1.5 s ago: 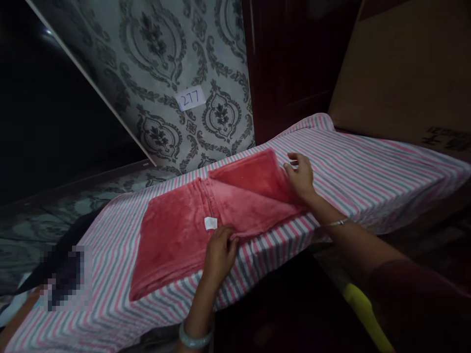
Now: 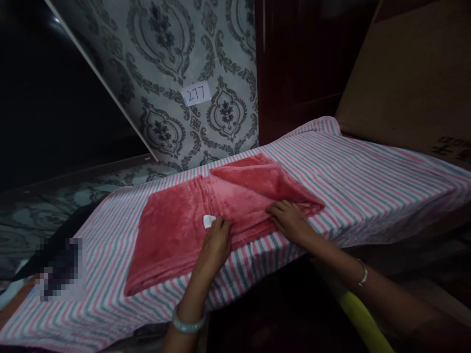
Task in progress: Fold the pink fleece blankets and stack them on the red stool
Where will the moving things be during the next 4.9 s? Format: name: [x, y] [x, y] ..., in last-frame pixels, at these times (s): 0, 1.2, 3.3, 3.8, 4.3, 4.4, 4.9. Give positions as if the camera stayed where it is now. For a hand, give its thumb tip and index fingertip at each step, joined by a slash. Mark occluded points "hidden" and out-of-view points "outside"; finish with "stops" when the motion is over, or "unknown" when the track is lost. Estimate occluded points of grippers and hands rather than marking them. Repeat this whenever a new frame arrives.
right hand: [271, 215]/[266, 215] [265, 181]/[263, 161] [237, 237]/[217, 228] [228, 244]/[215, 233] [225, 240]/[215, 227] [225, 239]/[215, 229] [295, 181]/[291, 177]

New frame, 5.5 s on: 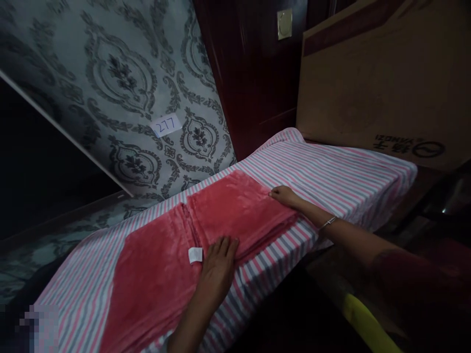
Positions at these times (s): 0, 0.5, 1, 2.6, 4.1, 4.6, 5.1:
left hand: [222, 261]/[236, 241] [224, 274]/[235, 243] [222, 276]/[232, 248] [200, 265]/[193, 248] [199, 214]/[192, 200] [200, 213]/[190, 202] [203, 214]/[194, 202]
right hand: [270, 193]/[270, 198] [248, 189]/[254, 188] [244, 195]/[244, 184] [202, 253]/[197, 236] [269, 202]/[269, 200] [242, 178]/[248, 182] [244, 180]/[248, 178]

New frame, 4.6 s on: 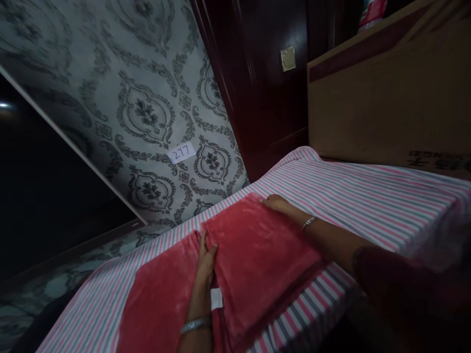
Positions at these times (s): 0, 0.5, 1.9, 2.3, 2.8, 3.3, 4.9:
right hand: [260, 201]/[266, 204] [261, 202]/[265, 200] [297, 285]/[280, 258] [273, 283]/[260, 262] [252, 320]/[233, 295] [251, 321]/[232, 297] [202, 305]/[196, 272]

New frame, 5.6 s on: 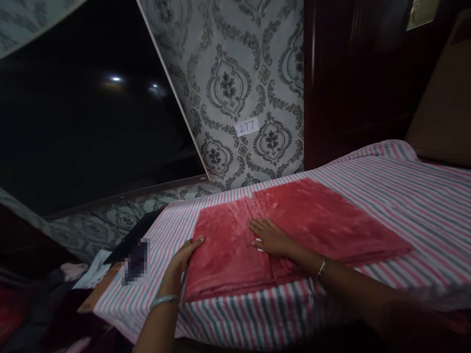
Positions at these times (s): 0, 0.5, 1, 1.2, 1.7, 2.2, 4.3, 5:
pink fleece blanket: [263, 229] [269, 225] [316, 225] [319, 225] [318, 214] [326, 218] [284, 225] [263, 243]
left hand: [206, 239]/[204, 239] [207, 212]/[209, 210] [337, 197]/[337, 186] [302, 202]/[302, 195] [270, 210]/[261, 205] [284, 219]/[276, 213] unknown

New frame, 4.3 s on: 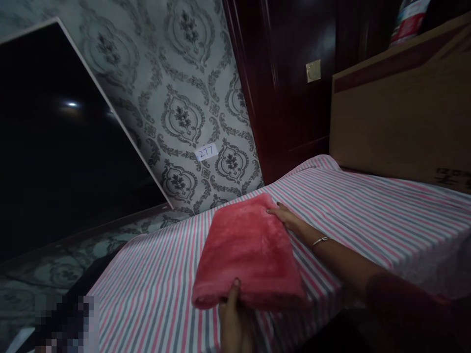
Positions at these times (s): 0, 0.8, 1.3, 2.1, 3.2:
pink fleece blanket: [247, 249] [224, 276] [227, 250] [248, 244] [245, 247]
right hand: [263, 210]/[274, 200] [261, 215]/[259, 224] [264, 215]/[259, 198] [304, 256]/[300, 237] [309, 268]/[305, 244]

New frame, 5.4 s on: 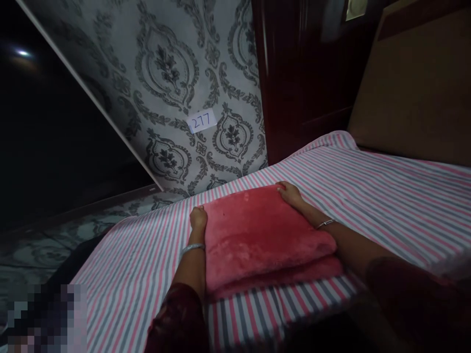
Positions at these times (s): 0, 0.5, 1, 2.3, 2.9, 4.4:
pink fleece blanket: [259, 233] [255, 228] [255, 228] [252, 233] [251, 232] [256, 251]
left hand: [205, 205]/[201, 207] [208, 220]/[204, 228] [205, 245]/[203, 255] [204, 283]/[198, 292] [199, 272]/[197, 272] [233, 212]/[225, 205]
right hand: [277, 188]/[273, 184] [282, 202]/[280, 196] [300, 221]/[295, 214] [326, 267]/[318, 239] [321, 252]/[308, 245] [257, 203]/[258, 196]

